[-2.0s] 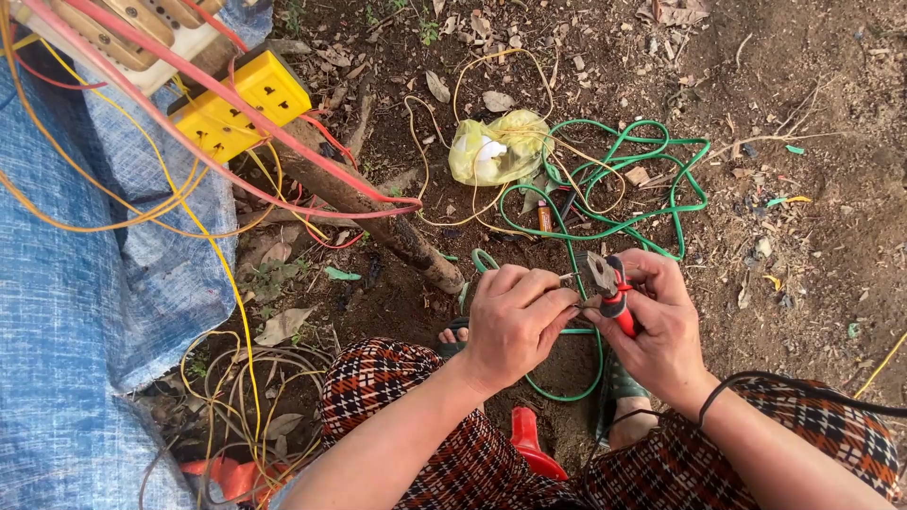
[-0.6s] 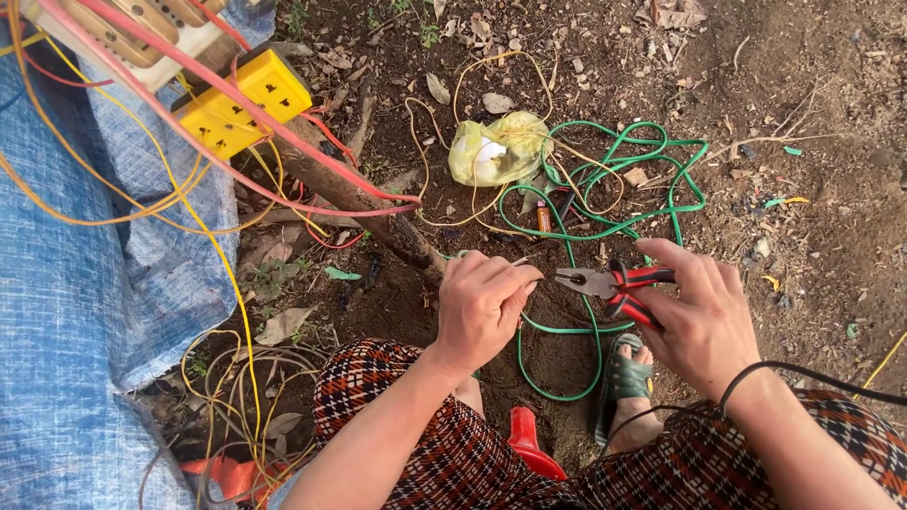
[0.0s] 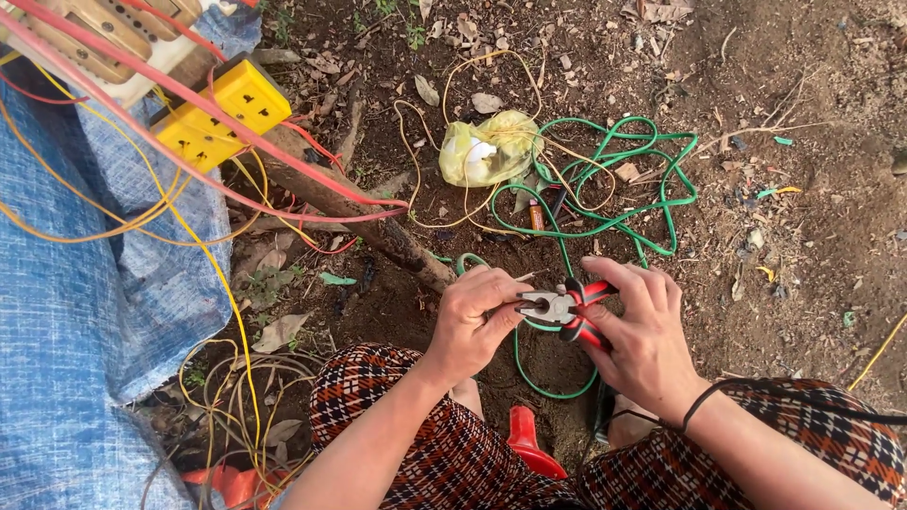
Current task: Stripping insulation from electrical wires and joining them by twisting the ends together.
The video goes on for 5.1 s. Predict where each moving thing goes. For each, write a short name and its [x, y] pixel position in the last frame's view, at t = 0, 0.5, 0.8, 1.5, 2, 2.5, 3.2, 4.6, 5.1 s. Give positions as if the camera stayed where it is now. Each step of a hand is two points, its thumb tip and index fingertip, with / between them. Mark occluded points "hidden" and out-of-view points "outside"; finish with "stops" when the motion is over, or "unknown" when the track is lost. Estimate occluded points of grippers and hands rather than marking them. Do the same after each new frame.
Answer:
red and black handled pliers: [575, 310] [569, 317] [569, 319] [569, 320] [570, 321] [568, 323] [609, 280] [595, 297] [598, 302]
left hand: [529, 300]/[541, 296] [527, 310]/[539, 303] [525, 313]/[537, 306] [527, 314]/[538, 307] [526, 314]/[537, 307] [532, 302]/[545, 300] [518, 288]/[529, 272] [510, 272]/[522, 259] [519, 296]/[511, 303]
right hand: [573, 324]/[577, 306] [567, 322]/[577, 310] [569, 325]/[575, 311] [571, 319]/[581, 317] [569, 323]/[574, 312] [566, 352]/[560, 328] [601, 295]/[608, 290] [626, 309]/[628, 292] [627, 321]/[628, 299]

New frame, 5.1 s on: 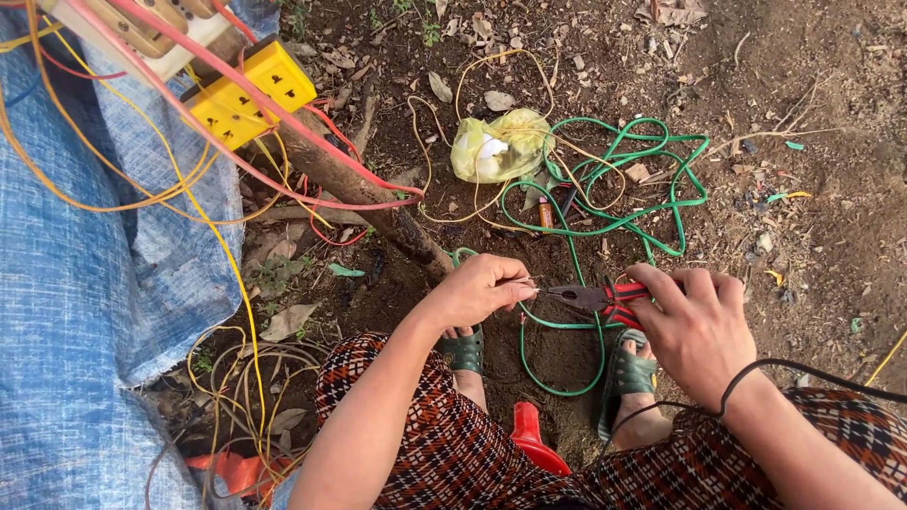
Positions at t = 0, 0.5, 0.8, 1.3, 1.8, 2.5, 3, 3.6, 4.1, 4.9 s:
red and black handled pliers: [607, 300] [616, 303] [603, 302] [606, 301] [607, 272] [612, 302] [619, 288] [641, 266] [628, 285] [613, 295]
left hand: [528, 293]/[520, 299] [527, 281]/[526, 289] [524, 287]/[523, 295] [561, 301]/[561, 317] [570, 290]/[559, 313] [557, 302]/[559, 320] [562, 309]/[567, 322] [546, 278]/[557, 283] [537, 282]/[547, 284] [560, 287]/[570, 302]
right hand: [635, 319]/[636, 298] [623, 336]/[619, 315] [635, 321]/[627, 302] [580, 304]/[591, 293] [577, 299]/[578, 313] [583, 311]/[589, 299] [585, 308]/[587, 307] [603, 292]/[601, 267] [634, 303]/[642, 286] [602, 298]/[614, 297]

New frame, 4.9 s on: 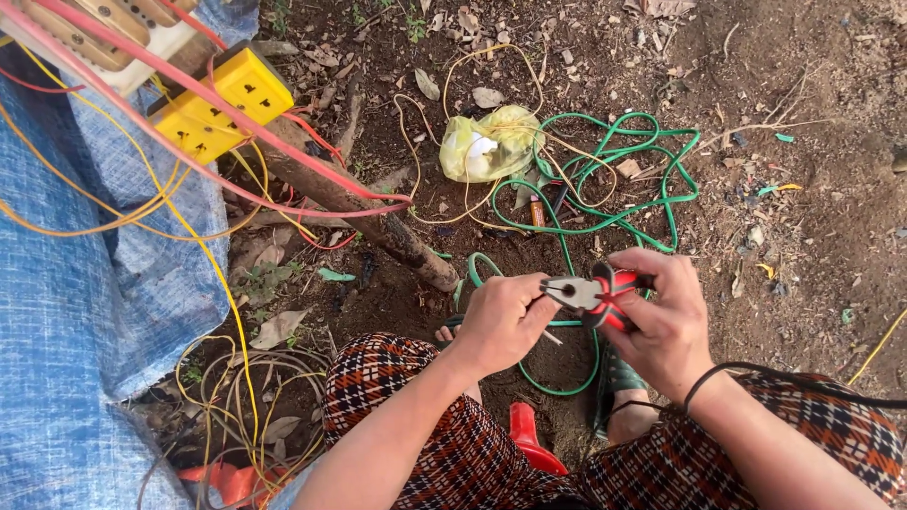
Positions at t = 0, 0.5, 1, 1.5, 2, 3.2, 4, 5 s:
red and black handled pliers: [602, 297] [591, 298] [660, 263] [615, 288] [625, 281] [603, 300] [611, 293] [626, 283]
left hand: [549, 291]/[559, 306] [554, 303]/[559, 320] [558, 306]/[564, 304] [557, 304]/[568, 312] [559, 307]/[566, 301] [527, 307]/[532, 300] [519, 301]/[520, 296] [523, 301]/[532, 285]
right hand: [592, 300]/[604, 300] [586, 310]/[597, 306] [620, 301]/[619, 286] [590, 313]/[590, 293] [606, 313]/[600, 291] [637, 311]/[627, 284] [622, 320]/[617, 298] [625, 305]/[624, 291]

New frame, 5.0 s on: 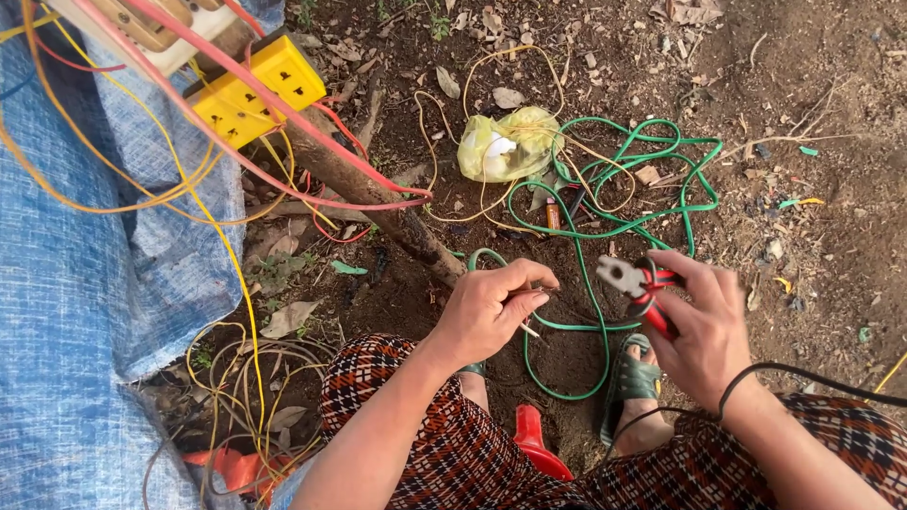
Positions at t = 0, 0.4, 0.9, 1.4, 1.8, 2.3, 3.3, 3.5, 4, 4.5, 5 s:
red and black handled pliers: [645, 288] [632, 269] [622, 268] [623, 265] [628, 268] [616, 271] [602, 300] [607, 265] [631, 288] stops
left hand: [542, 301]/[551, 286] [565, 295]/[580, 287] [565, 295]/[586, 281] [564, 296]/[586, 287] [567, 298]/[582, 281] [573, 309]/[582, 301] [570, 308]/[569, 314] [575, 303]/[568, 316] [545, 290]/[549, 291] [545, 292]/[548, 295] [539, 285]/[545, 287]
right hand: [643, 310]/[642, 295] [599, 308]/[595, 292] [598, 306]/[592, 291] [601, 304]/[597, 290] [602, 303]/[597, 285] [595, 306]/[600, 297] [593, 303]/[607, 308] [590, 320]/[582, 276] [631, 317]/[628, 297] [629, 329]/[634, 302] [633, 310]/[638, 288]

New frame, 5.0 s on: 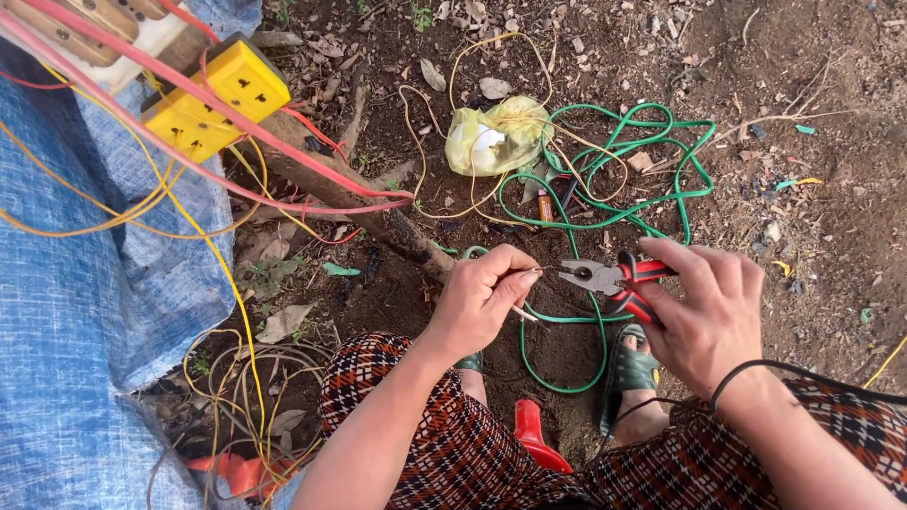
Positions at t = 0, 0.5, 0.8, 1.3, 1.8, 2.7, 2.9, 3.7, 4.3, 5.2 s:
red and black handled pliers: [624, 282] [619, 286] [615, 291] [611, 325] [606, 290] [593, 262] [607, 261] [618, 234] [615, 242] [599, 236]
long green electrical cable: [570, 228] [565, 227] [565, 225] [565, 224] [573, 221] [569, 225] [574, 240] [578, 227] [584, 238] [612, 220]
left hand: [531, 279]/[537, 280] [533, 288]/[538, 289] [535, 293]/[537, 292] [534, 299]/[532, 300] [544, 287]/[552, 293] [563, 293]/[560, 293] [521, 259]/[527, 257] [569, 301]/[563, 301] [565, 305]/[562, 303] [572, 296]/[560, 297]
right hand: [629, 301]/[633, 278] [653, 294]/[644, 270] [649, 304]/[633, 275] [625, 374]/[605, 356] [593, 296]/[603, 292] [573, 301]/[577, 305] [581, 296]/[586, 299] [605, 283]/[604, 277] [596, 289]/[601, 262] [586, 270]/[574, 268]

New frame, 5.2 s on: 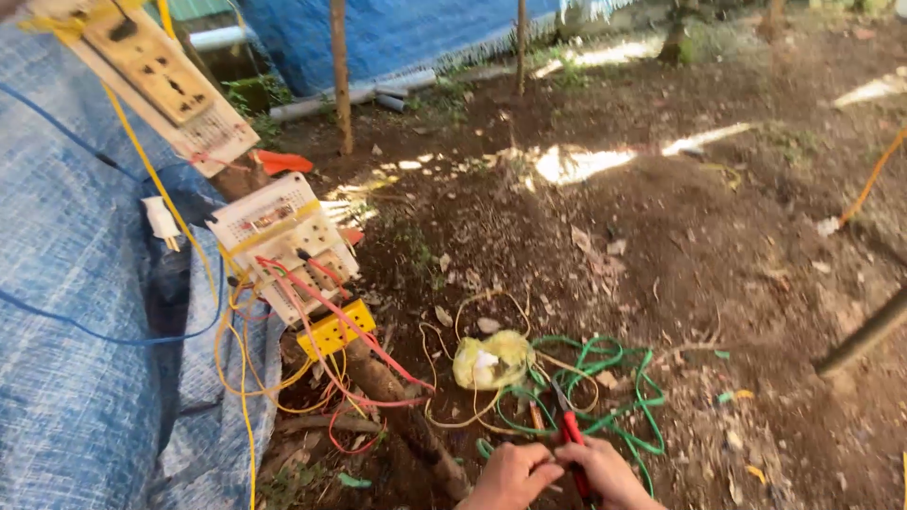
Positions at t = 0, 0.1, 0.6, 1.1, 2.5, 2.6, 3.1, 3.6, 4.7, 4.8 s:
red and black handled pliers: [570, 421] [567, 416] [569, 404] [600, 412] [650, 439] [643, 438] [632, 419] [633, 409] [702, 373] [707, 371]
long green electrical cable: [574, 404] [581, 414] [584, 437] [596, 385] [565, 388] [562, 388] [564, 392] [567, 389] [573, 421] [573, 421]
left hand: [554, 472]/[545, 476] [550, 463]/[550, 466] [554, 448]/[559, 464] [573, 438]/[581, 452] [577, 434]/[576, 440] [580, 438]/[579, 443] [594, 454]/[597, 446] [582, 435]/[587, 432] [642, 412]/[642, 407] [642, 412]/[643, 416]
right hand: [566, 453]/[556, 453] [560, 446]/[549, 439] [571, 442]/[575, 420] [598, 435]/[621, 429] [638, 471]/[630, 447] [627, 468]/[621, 442] [613, 460]/[610, 461] [624, 451]/[614, 438] [700, 395]/[686, 375] [697, 395]/[686, 392]

